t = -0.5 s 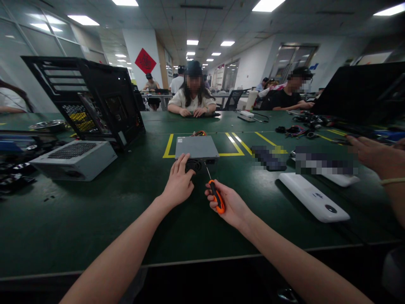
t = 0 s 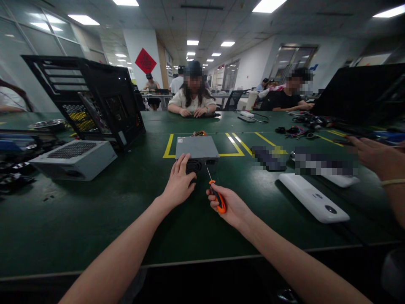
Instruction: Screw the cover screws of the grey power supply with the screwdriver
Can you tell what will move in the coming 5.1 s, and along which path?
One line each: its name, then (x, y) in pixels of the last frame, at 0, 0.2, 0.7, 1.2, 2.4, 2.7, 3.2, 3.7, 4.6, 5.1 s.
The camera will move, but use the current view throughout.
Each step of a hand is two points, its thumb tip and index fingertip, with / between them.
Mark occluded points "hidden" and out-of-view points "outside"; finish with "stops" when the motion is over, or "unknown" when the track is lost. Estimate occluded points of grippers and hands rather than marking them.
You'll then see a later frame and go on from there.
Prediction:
left hand: (193, 183)/(196, 180) (193, 183)/(196, 180) (193, 183)/(195, 182) (194, 168)/(196, 156) (201, 163)/(197, 156) stops

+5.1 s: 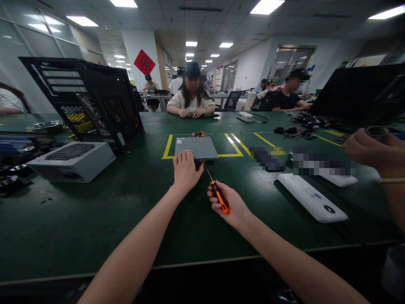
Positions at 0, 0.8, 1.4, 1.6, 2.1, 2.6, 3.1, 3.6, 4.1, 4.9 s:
orange and black screwdriver: (218, 193) (221, 190) (215, 195) (213, 198) (212, 198) (213, 200) (225, 195) (230, 195) (229, 193) (226, 193)
left hand: (200, 164)/(195, 157) (194, 183)/(197, 182) (191, 166)/(189, 166) (189, 165)/(188, 162) (190, 166)/(189, 160) (192, 168)/(193, 162) (196, 171)/(197, 167) (194, 169)/(195, 167) (193, 169)/(195, 166) (196, 171)/(200, 158)
right hand: (215, 183)/(212, 188) (219, 180)/(215, 186) (212, 184)/(208, 192) (209, 186)/(206, 196) (208, 187)/(205, 197) (203, 194)/(207, 197) (217, 187)/(218, 190) (223, 187)/(225, 189) (224, 183)/(223, 186) (222, 184)/(221, 186)

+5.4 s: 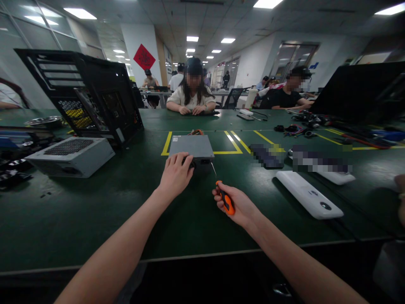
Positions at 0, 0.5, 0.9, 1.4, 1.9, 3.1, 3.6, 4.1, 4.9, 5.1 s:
left hand: (193, 168)/(194, 157) (195, 166)/(193, 158) (195, 165)/(193, 158) (194, 166)/(193, 157) (200, 176)/(209, 166) (201, 175)/(211, 163) stops

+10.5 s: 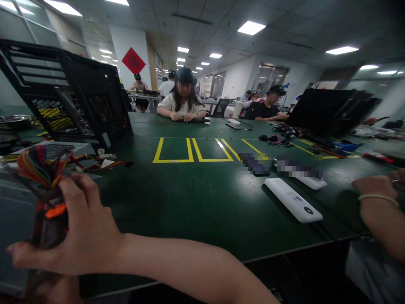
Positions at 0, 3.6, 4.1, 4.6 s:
grey power supply: (46, 232) (202, 164) (198, 163) (198, 163)
orange and black screwdriver: (56, 211) (228, 158) (222, 173) (223, 180)
right hand: outside/(64, 173) (217, 160)/(217, 159) (212, 158)/(212, 159) (216, 167)/(215, 167)

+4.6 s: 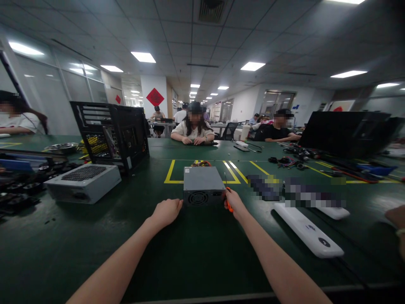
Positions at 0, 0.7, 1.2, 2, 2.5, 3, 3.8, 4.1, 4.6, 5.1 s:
orange and black screwdriver: (228, 203) (223, 201) (225, 198) (232, 194) (235, 185) (232, 182) (199, 212) (199, 212) (200, 214) (198, 216)
left hand: (183, 202)/(180, 211) (207, 209)/(208, 210) (202, 212)/(205, 212) (195, 201)/(199, 198) (201, 213)/(204, 207) (198, 211)/(201, 212) (182, 179)/(184, 184) (183, 181)/(185, 186) (184, 181)/(185, 186) (178, 177)/(185, 184)
right hand: (221, 189)/(220, 189) (218, 182)/(219, 190) (217, 182)/(219, 190) (227, 179)/(227, 183) (229, 183)/(231, 180) (225, 180)/(229, 176) (191, 209)/(191, 216) (193, 207)/(192, 215) (191, 207)/(196, 210) (191, 207)/(196, 212)

